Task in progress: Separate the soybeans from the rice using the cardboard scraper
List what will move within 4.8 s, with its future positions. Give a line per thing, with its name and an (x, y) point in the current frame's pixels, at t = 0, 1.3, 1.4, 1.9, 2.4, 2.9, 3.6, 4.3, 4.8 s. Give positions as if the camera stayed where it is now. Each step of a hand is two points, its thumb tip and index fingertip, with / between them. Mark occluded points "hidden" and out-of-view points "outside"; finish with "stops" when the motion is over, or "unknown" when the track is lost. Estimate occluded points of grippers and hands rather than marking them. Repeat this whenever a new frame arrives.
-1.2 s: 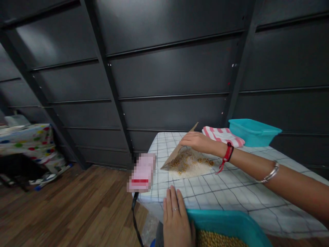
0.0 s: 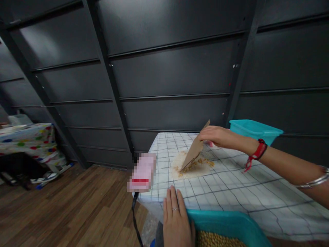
brown cardboard scraper: (195, 148) (208, 143) (215, 142) (227, 161) (248, 155) (271, 158) (236, 145) (222, 143) (187, 141)
pile of rice mixed with soybeans: (190, 165) (192, 167) (193, 166) (193, 164) (197, 165) (200, 166) (200, 166) (197, 168) (195, 166)
left hand: (183, 218)/(179, 191) (185, 217)/(180, 191) (185, 216)/(181, 191) (187, 214)/(182, 191) (187, 213)/(185, 190) (189, 212)/(186, 189) (189, 211)/(184, 191) (187, 213)/(182, 190) (185, 216)/(180, 190)
right hand: (207, 139)/(199, 143) (220, 142)/(214, 140) (225, 140)/(219, 139) (250, 156)/(233, 158) (263, 155)/(245, 154) (270, 156)/(253, 155) (236, 141)/(227, 140) (225, 140)/(216, 142) (189, 138)/(184, 139)

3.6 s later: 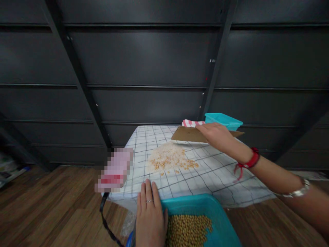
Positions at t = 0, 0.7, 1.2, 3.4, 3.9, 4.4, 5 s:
brown cardboard scraper: (203, 135) (190, 133) (159, 133) hidden hidden (156, 129) (214, 141)
left hand: (157, 203)/(154, 184) (155, 205)/(151, 183) (154, 208)/(150, 184) (151, 205)/(144, 184) (148, 204)/(139, 183) (153, 204)/(145, 182) (157, 203)/(154, 183)
right hand: (203, 131)/(196, 130) (193, 130)/(186, 133) (162, 130)/(157, 132) unknown

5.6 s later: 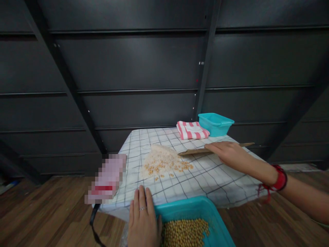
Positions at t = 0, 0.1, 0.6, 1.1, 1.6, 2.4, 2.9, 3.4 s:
brown cardboard scraper: (213, 149) (217, 152) (217, 161) (226, 171) (229, 178) (233, 179) (240, 185) (239, 192)
right hand: (219, 149)/(204, 149) (225, 153)/(208, 152) (231, 160)/(214, 162) (247, 173)/(224, 171) (250, 181)/(227, 181) (251, 188)/(231, 187) (261, 197)/(237, 193) (255, 201)/(236, 200)

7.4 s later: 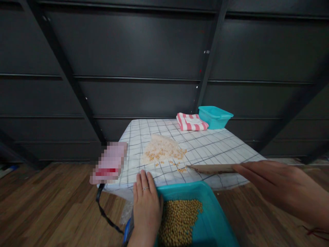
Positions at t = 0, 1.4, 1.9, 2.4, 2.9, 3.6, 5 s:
brown cardboard scraper: (236, 168) hidden (240, 177) (235, 171) (238, 173) (244, 168) (247, 172)
left hand: (154, 191)/(149, 174) (154, 191)/(149, 174) (154, 189)/(149, 173) (154, 190)/(149, 174) (154, 190)/(148, 174) (161, 191)/(154, 174) (157, 195)/(151, 177)

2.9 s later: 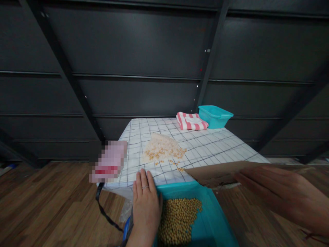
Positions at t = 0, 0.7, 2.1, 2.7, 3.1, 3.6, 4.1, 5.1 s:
brown cardboard scraper: (238, 174) (244, 169) (247, 173) (237, 174) (239, 170) (239, 177) (238, 180) (240, 180)
left hand: (153, 190)/(148, 173) (161, 190)/(154, 173) (157, 194)/(151, 177) unknown
right hand: (259, 182)/(237, 181) (249, 172)/(241, 174) (270, 177)/(245, 173) (254, 177)/(233, 176) (256, 176)/(234, 174) (249, 182)/(235, 182) (242, 189)/(241, 195) (255, 180)/(235, 179)

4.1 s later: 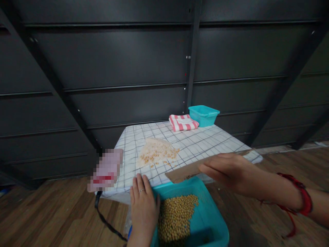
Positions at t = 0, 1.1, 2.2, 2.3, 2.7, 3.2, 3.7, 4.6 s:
brown cardboard scraper: (205, 166) (208, 166) (208, 163) (208, 164) (209, 164) (211, 166) (211, 155) (203, 161)
right hand: (206, 172)/(208, 177) (218, 164)/(205, 166) (220, 162)/(205, 165) (219, 163)/(205, 167) (212, 173)/(205, 174) (216, 174)/(208, 177) (215, 158)/(203, 158) (209, 163)/(200, 165)

